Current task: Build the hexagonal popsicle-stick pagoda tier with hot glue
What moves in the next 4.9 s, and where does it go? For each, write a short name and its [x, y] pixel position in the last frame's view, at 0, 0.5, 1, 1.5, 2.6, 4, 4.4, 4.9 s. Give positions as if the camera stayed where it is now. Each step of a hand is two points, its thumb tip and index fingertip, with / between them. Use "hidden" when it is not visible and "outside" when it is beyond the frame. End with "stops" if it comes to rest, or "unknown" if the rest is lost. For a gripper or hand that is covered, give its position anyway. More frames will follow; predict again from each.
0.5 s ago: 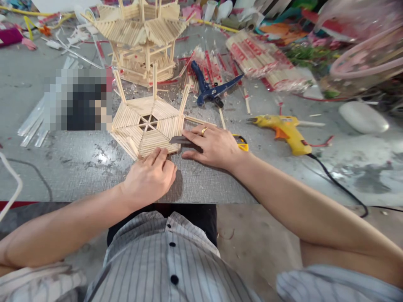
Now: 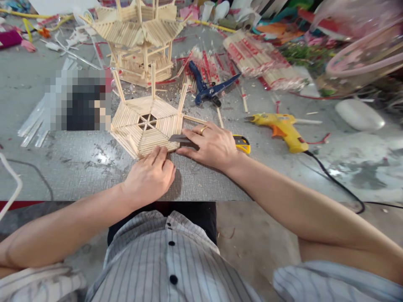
yellow and black utility knife: [213, 143] [213, 142] [214, 141] [215, 139] [219, 138] [218, 140] [224, 134] [229, 137]
left hand: [174, 167]/[168, 164] [141, 172]/[140, 164] [148, 170]/[152, 142] [149, 169]/[160, 132] [154, 157]/[159, 128] [156, 159]/[161, 132] [154, 169]/[162, 138] [160, 190]/[164, 184]
right hand: [176, 151]/[181, 132] [181, 148]/[183, 131] [182, 149]/[183, 130] [183, 146]/[185, 126] [180, 146]/[196, 133] [182, 142]/[196, 136] [200, 131]/[203, 134] [199, 136]/[204, 137]

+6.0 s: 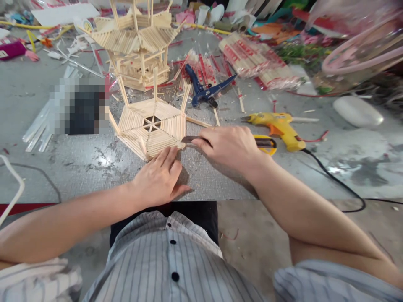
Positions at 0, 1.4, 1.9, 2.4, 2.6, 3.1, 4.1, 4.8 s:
yellow and black utility knife: [230, 143] [243, 141] [235, 143] [221, 146] [222, 146] [228, 147] [229, 146] [232, 151]
left hand: [190, 188]/[178, 162] [188, 186]/[177, 163] [188, 186]/[177, 163] [187, 183]/[176, 162] [185, 181]/[175, 164] [183, 179]/[175, 165] stops
right hand: [194, 139]/[200, 141] [197, 141]/[204, 142] [196, 141]/[203, 147] [195, 144]/[202, 152] [196, 144]/[203, 152] [198, 143]/[204, 146] [196, 143]/[203, 147] [194, 145]/[201, 148]

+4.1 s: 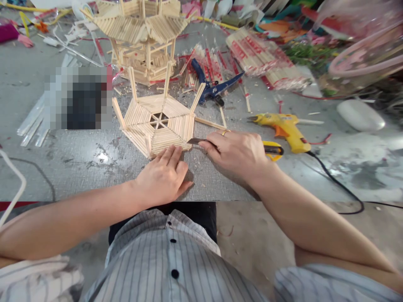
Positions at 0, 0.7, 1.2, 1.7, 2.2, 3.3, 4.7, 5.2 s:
yellow and black utility knife: [236, 146] [240, 151] [231, 162] [224, 162] [235, 140] [228, 154] [228, 149] [231, 141]
left hand: [188, 178]/[180, 164] [188, 178]/[180, 164] [188, 177]/[180, 163] [188, 177]/[180, 163] [186, 177]/[180, 167] [188, 177]/[179, 169] [184, 177]/[176, 167] [180, 176]/[176, 164]
right hand: [203, 141]/[208, 146] [200, 143]/[206, 147] [199, 146]/[203, 152] [197, 145]/[201, 155] [199, 141]/[204, 142] [193, 145]/[208, 157] [193, 146]/[211, 154] [197, 145]/[203, 145]

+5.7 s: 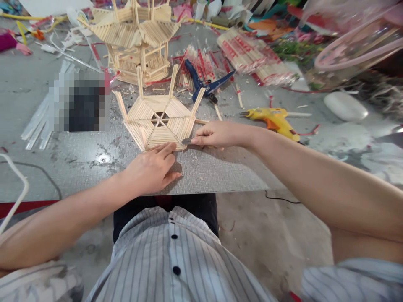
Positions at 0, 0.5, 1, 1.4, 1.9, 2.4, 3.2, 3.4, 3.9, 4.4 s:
yellow and black utility knife: [220, 138] [228, 143] [238, 130] stops
hexagonal wooden stick pagoda tier: [160, 121] [159, 119] [154, 117] stops
left hand: [177, 172]/[171, 160] [176, 171]/[169, 159] [170, 162]/[163, 157] stops
right hand: [189, 143]/[205, 146] [196, 145]/[208, 150] [193, 134]/[187, 131] [178, 141]/[174, 142] [179, 141]/[175, 144] [180, 142]/[173, 143] [179, 140]/[171, 143] [179, 140]/[171, 141] [180, 141]/[171, 140] [180, 140]/[174, 142]

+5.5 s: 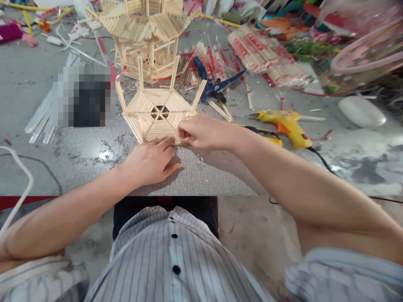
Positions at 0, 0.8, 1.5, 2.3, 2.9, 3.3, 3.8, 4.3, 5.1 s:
left hand: [177, 163]/[170, 153] [178, 163]/[171, 153] [177, 163]/[172, 151] [177, 163]/[170, 153] [176, 163]/[171, 156] [176, 162]/[171, 153] [175, 149]/[173, 150] [176, 143]/[173, 146] [175, 143]/[173, 145]
right hand: [184, 141]/[182, 141] [185, 141]/[180, 142] [186, 140]/[180, 142] [183, 142]/[180, 141] [185, 145]/[186, 148] [193, 154]/[200, 163] [186, 142]/[184, 147] [184, 144]/[184, 148] [202, 144]/[208, 153]

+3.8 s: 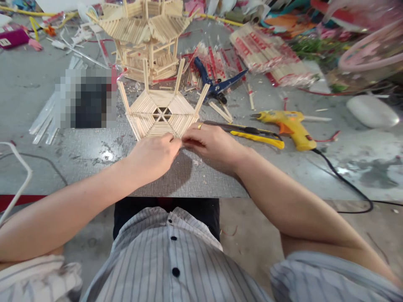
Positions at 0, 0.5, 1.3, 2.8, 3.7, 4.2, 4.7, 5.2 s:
yellow hot glue gun: [288, 124] [288, 124] [288, 124] [322, 72] [225, 127] stops
left hand: [173, 150]/[171, 151] [174, 144]/[172, 147] [174, 144]/[172, 146] [163, 151]/[162, 151] [164, 151]/[166, 152] [167, 153]/[169, 152] stops
right hand: [185, 143]/[182, 148] [182, 145]/[183, 149] [198, 145]/[205, 154] [293, 88]/[317, 72] [213, 140]/[215, 134] [212, 140]/[213, 133] [213, 138]/[215, 134] [215, 142]/[217, 136]

